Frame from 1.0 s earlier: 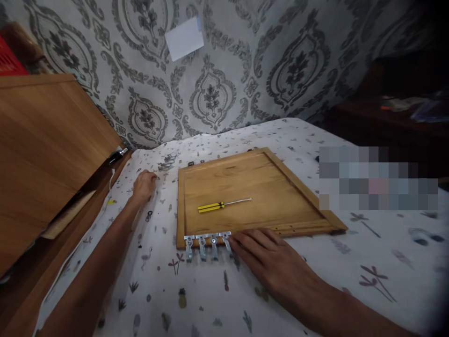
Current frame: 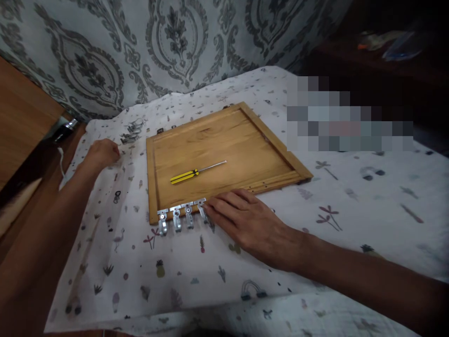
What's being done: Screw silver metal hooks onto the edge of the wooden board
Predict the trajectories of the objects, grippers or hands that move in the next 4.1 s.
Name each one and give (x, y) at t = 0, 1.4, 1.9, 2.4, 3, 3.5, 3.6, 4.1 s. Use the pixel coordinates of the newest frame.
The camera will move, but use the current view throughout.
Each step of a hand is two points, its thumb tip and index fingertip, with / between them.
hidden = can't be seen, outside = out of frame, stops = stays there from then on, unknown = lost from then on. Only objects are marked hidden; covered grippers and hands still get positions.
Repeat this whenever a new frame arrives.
left hand: (122, 157)/(117, 151) (123, 160)/(119, 154) (125, 165)/(123, 158) (124, 152)/(123, 153) (196, 196)/(197, 204) (195, 197)/(197, 207) stops

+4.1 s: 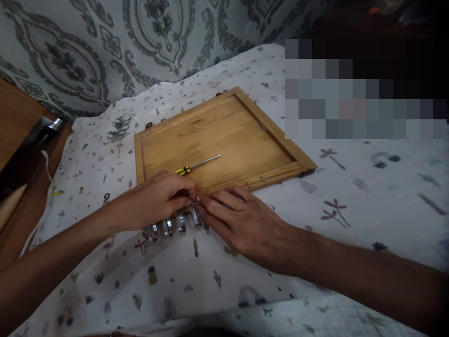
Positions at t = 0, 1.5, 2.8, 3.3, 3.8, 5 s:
yellow and black screwdriver: (186, 169) (186, 169) (186, 169) (186, 169) (177, 174) (188, 166)
left hand: (189, 199)/(189, 208) (190, 208)/(185, 197) (205, 220)/(191, 210) stops
right hand: (211, 218)/(199, 210) (210, 218)/(199, 212) (210, 218)/(198, 211) (219, 206)/(203, 202) (186, 176)/(180, 173) (172, 175)/(191, 175)

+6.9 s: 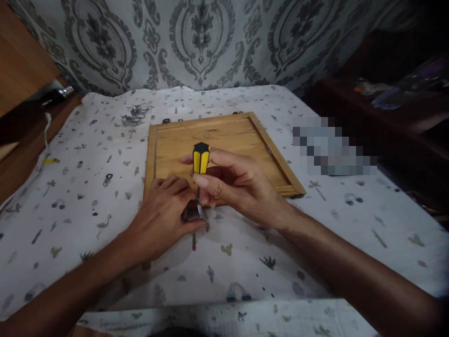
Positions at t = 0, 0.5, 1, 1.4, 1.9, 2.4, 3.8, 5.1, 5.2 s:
yellow and black screwdriver: (200, 168) (199, 165) (209, 160) (217, 157) (241, 153) (285, 151) hidden hidden hidden
left hand: (202, 217)/(202, 202) (200, 217)/(200, 202) (201, 217)/(200, 201) (197, 216)/(199, 200) (198, 216)/(200, 201) (206, 218)/(198, 202) (205, 225)/(195, 209) (213, 222)/(205, 198) (211, 222)/(200, 205)
right hand: (187, 184)/(189, 174) (184, 184)/(188, 163) (179, 182)/(192, 165) (177, 171)/(205, 172) (195, 152)/(210, 170) (237, 122)/(237, 154) (196, 167)/(199, 169) (111, 135)/(114, 127) (112, 130)/(117, 125)

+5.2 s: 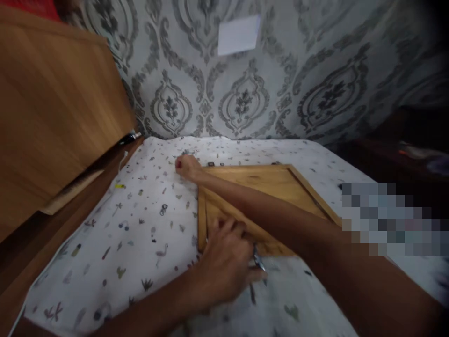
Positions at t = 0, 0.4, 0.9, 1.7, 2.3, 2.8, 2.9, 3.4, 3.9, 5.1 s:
yellow and black screwdriver: hidden (274, 227) (274, 227) (274, 227) (274, 227) (274, 227) (274, 227) (269, 222) (322, 219) (317, 228)
small silver screw: hidden (249, 195) (263, 249) (258, 248) (258, 249) hidden hidden hidden hidden hidden
left hand: (266, 274)/(250, 251) (258, 270)/(245, 253) (254, 268)/(246, 255) (256, 270)/(249, 254) (256, 269)/(250, 255) (252, 267)/(250, 256) (253, 267)/(251, 255) (256, 265)/(252, 249) (256, 267)/(251, 251) (261, 267)/(252, 247)
right hand: (171, 167)/(173, 163) (243, 194)/(252, 193) (263, 248)/(262, 251) (263, 250)/(258, 259) (265, 256)/(256, 254) (283, 240)/(272, 235) (284, 235)/(272, 231) (268, 223)/(259, 216) (322, 216)/(314, 218) (311, 231)/(312, 228)

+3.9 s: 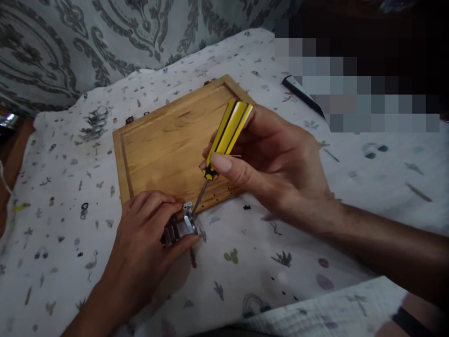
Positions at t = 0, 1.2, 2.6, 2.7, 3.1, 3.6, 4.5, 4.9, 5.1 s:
yellow and black screwdriver: (219, 153) (210, 173) (174, 181) (175, 178) (186, 184) (189, 182) (168, 189) (146, 187) (153, 181)
right hand: (203, 152)/(219, 153) (194, 186)/(212, 172) (140, 193)/(183, 193) (142, 189)/(177, 190) (150, 220)/(190, 196) (160, 202)/(190, 183) (156, 221)/(160, 189) (110, 227)/(164, 183) (117, 218)/(168, 178)

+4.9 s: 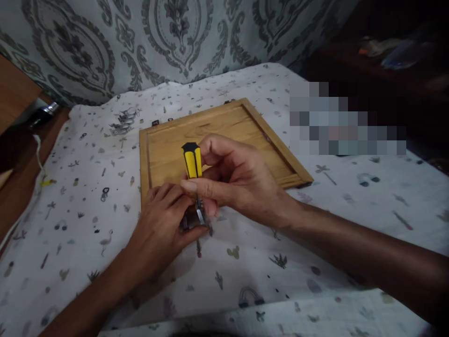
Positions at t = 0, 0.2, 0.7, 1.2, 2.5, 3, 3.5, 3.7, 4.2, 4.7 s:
yellow and black screwdriver: (194, 171) (198, 168) (215, 159) (214, 163) (219, 168) (219, 172) (209, 173) (208, 175) (212, 175) (214, 177)
right hand: (176, 190)/(201, 172) (177, 186)/(204, 170) (194, 163)/(220, 155) (195, 172)/(216, 162) (201, 173)/(218, 176) (200, 176)/(218, 177) (198, 189)/(199, 172) (195, 192)/(203, 183) (196, 196)/(211, 188) (196, 195)/(214, 193)

